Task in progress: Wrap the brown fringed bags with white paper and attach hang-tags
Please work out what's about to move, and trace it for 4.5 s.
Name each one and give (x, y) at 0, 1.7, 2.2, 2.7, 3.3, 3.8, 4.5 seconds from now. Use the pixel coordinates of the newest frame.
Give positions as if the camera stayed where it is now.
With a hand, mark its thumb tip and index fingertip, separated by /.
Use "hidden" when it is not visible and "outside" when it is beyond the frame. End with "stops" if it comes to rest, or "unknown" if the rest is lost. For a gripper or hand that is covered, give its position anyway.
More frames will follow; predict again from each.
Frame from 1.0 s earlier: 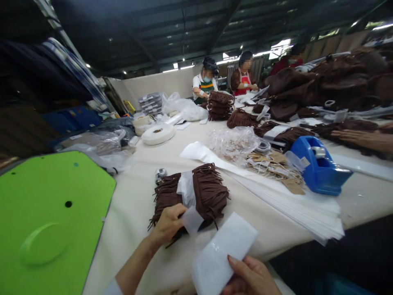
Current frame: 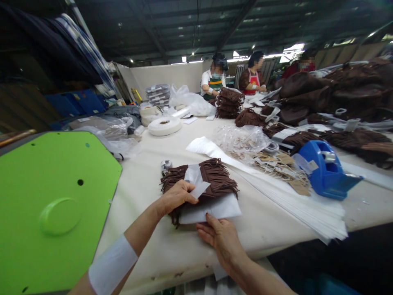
white foam pad: (210, 211) hidden (225, 200) stops
brown fringed bag: (200, 185) (193, 180) (195, 183) (200, 189) stops
white wrapping paper strip: (196, 180) (187, 179) (192, 183) (200, 189) (202, 192) stops

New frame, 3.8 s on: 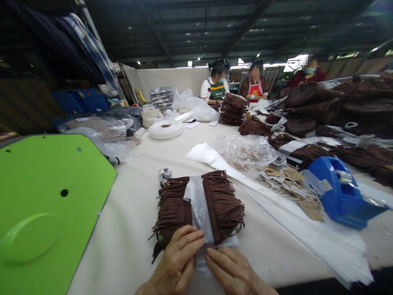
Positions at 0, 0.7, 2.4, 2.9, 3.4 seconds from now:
white wrapping paper strip: (200, 213) (201, 214) (200, 211) (196, 203) (197, 199)
left hand: (193, 253)/(208, 242) (204, 247)/(209, 243) (203, 247)/(210, 241) (197, 245)/(194, 223) (196, 242)/(201, 230)
right hand: (218, 267)/(205, 260) (226, 249)/(221, 249) unknown

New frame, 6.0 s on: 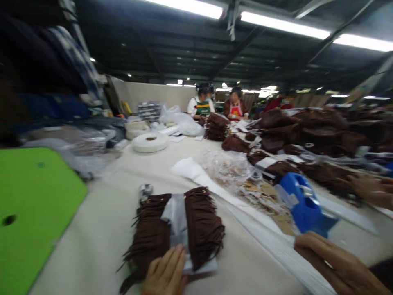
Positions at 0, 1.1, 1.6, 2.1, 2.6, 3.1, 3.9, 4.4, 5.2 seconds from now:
brown fringed bag: (177, 231) (170, 235) (171, 231) (175, 223) (177, 228) (177, 230) (179, 227) (180, 221) (179, 224)
white wrapping paper strip: (177, 223) (173, 234) (171, 220) (174, 223) (177, 228) (177, 230) (177, 229) (175, 217) (175, 232)
left hand: (179, 276)/(182, 258) (171, 272)/(181, 256) (171, 262)/(178, 261) (152, 218)/(161, 207) (168, 208)/(166, 208) (176, 202)/(175, 203) (176, 203)/(177, 204) (169, 194)/(172, 196) (179, 206)/(178, 195)
right hand: (293, 254)/(290, 254) (176, 232)/(176, 225) (176, 260)/(168, 254) (190, 219)/(181, 218) (184, 213)/(179, 211) (184, 209)/(180, 208) (181, 212)/(176, 209) (179, 218)/(174, 211) (179, 216)/(173, 218)

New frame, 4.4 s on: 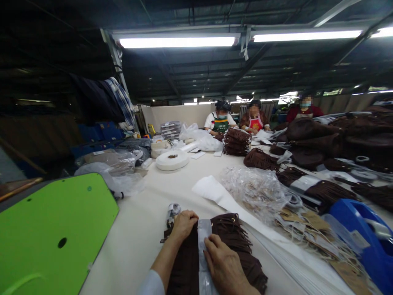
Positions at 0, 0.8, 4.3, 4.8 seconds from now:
white wrapping paper strip: (204, 250) (206, 270) hidden hidden
brown hang-tag with string: hidden hidden (365, 207) (351, 208)
left hand: (195, 219)/(198, 221) (207, 236)/(205, 221) unknown
right hand: (209, 252)/(202, 242) (209, 250)/(202, 251) (379, 188)/(371, 190) (366, 184)/(359, 186)

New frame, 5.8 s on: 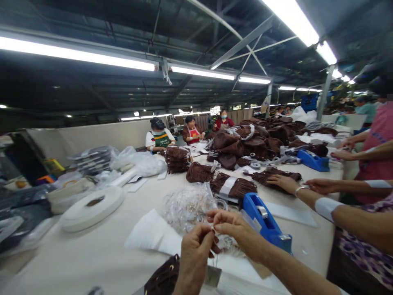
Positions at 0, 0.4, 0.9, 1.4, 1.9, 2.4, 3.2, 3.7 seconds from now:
brown fringed bag: (163, 280) (163, 280) (163, 280) outside outside outside outside outside
brown hang-tag with string: (212, 275) outside hidden hidden hidden hidden hidden hidden
left hand: (214, 231)/(216, 235) (151, 271)/(154, 272) outside outside outside outside outside outside
right hand: (216, 232)/(214, 232) (150, 277)/(154, 284) outside outside outside outside outside outside

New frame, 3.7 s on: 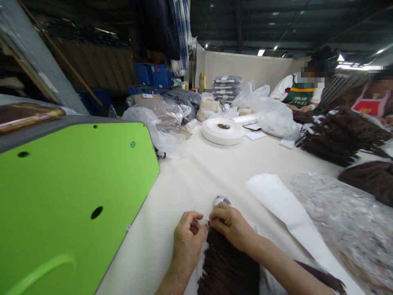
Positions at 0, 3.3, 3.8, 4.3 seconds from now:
brown fringed bag: (239, 269) hidden (293, 254) (293, 254)

